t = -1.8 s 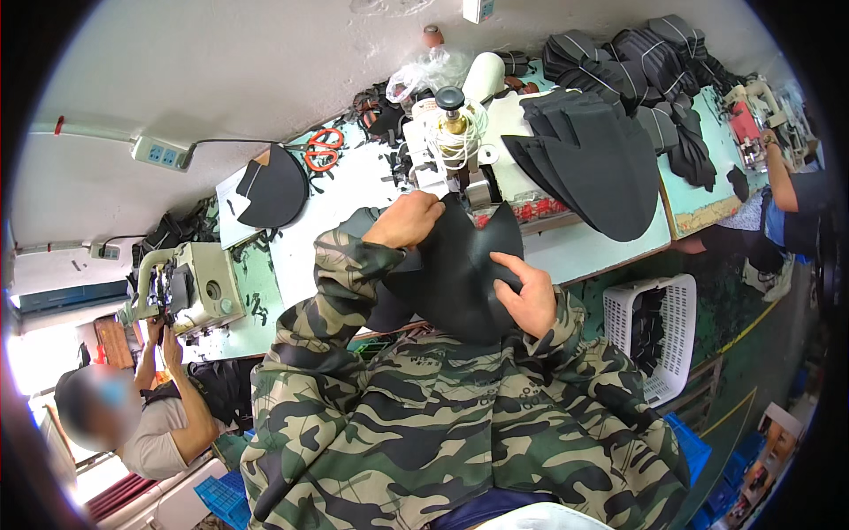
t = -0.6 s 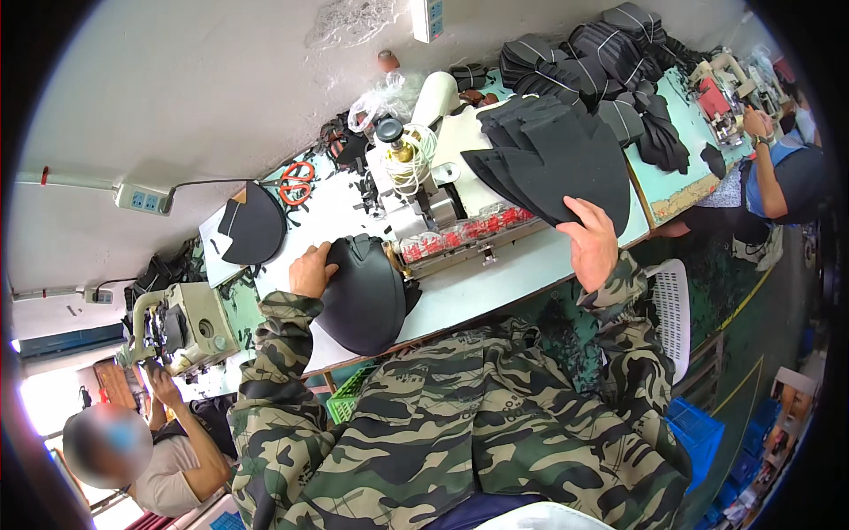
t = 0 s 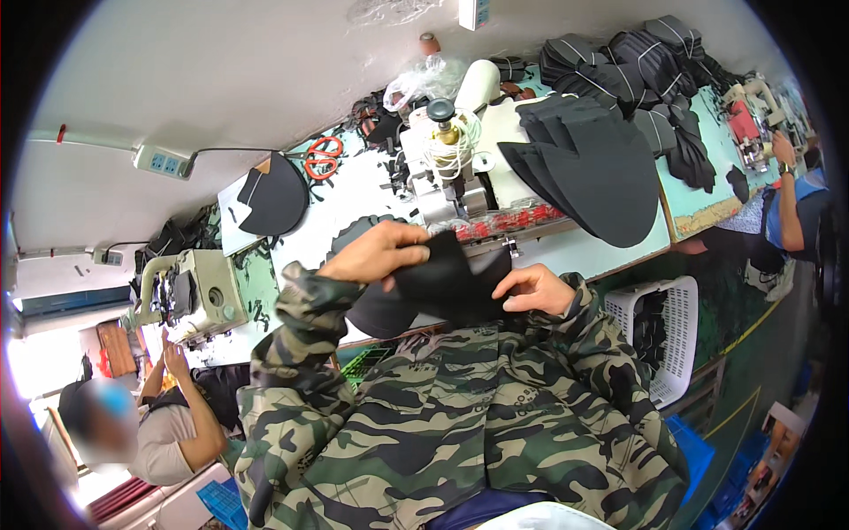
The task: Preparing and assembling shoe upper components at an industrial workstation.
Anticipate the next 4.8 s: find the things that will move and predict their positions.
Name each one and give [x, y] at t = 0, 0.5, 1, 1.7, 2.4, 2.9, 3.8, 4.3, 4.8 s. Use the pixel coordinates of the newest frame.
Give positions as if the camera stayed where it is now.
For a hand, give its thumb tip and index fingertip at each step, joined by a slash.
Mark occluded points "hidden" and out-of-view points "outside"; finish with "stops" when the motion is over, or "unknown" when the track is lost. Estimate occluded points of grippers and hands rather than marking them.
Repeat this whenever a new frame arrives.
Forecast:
black leather shoe upper piece: [448, 282] [451, 280] [532, 243] [598, 174] [591, 172] [591, 172] [591, 172] hidden hidden
black leather shoe upper piece: [375, 310] [375, 310] [375, 310] [375, 310] [376, 279] [455, 289] [541, 242] [604, 177] [598, 182]
black leather shoe upper piece: hidden hidden hidden hidden hidden [380, 281] [380, 281] [380, 281] [401, 301]
left hand: [424, 253]/[427, 258] [446, 207]/[441, 209] [387, 204]/[381, 202] [354, 248]/[342, 235] [354, 240]/[352, 215] [435, 240]/[434, 252] [376, 202]/[366, 205] [355, 251]/[341, 237] [416, 269]/[418, 266]
right hand: [509, 307]/[495, 299] [495, 279]/[490, 259] [600, 257]/[587, 238] [582, 243]/[577, 230] [647, 213]/[664, 197] [512, 287]/[500, 273] [600, 257]/[590, 236] [585, 235]/[579, 221] [505, 315]/[493, 304]

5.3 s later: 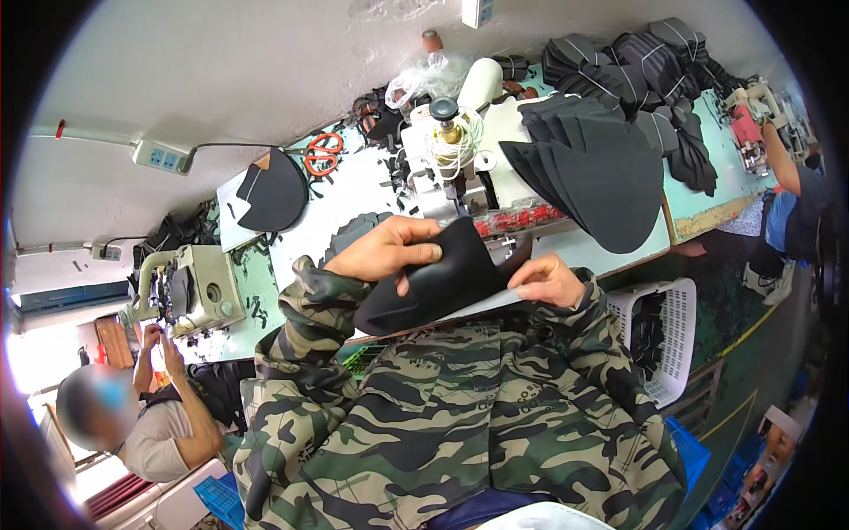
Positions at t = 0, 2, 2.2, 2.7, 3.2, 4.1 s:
black leather shoe upper piece: [444, 281] [598, 170] stops
black leather shoe upper piece: hidden [382, 275] [382, 275] [382, 275] [383, 291] [472, 270]
left hand: [439, 253]/[449, 256] [357, 246]/[346, 231] [361, 246]/[352, 234] [363, 235]/[359, 223] [384, 267]/[385, 258] [449, 200]/[447, 197]
right hand: [520, 298]/[509, 290] [630, 199]/[654, 186] [498, 228]/[506, 207] [491, 213]/[497, 207] [502, 254]/[506, 235] [506, 280]/[506, 256]

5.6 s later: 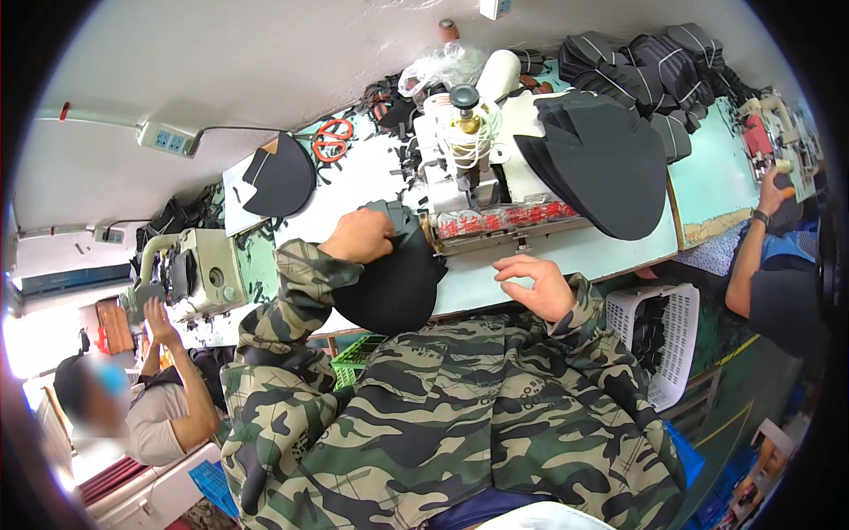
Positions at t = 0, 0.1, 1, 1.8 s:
black leather shoe upper piece: [390, 281] [409, 289] [469, 268] [613, 169]
left hand: [383, 241]/[385, 236] [427, 270]/[430, 266] [461, 194]/[458, 190] [366, 233]/[360, 204]
right hand: [508, 287]/[502, 279] [505, 306]/[496, 299] [512, 274]/[508, 254] [607, 222]/[599, 209]

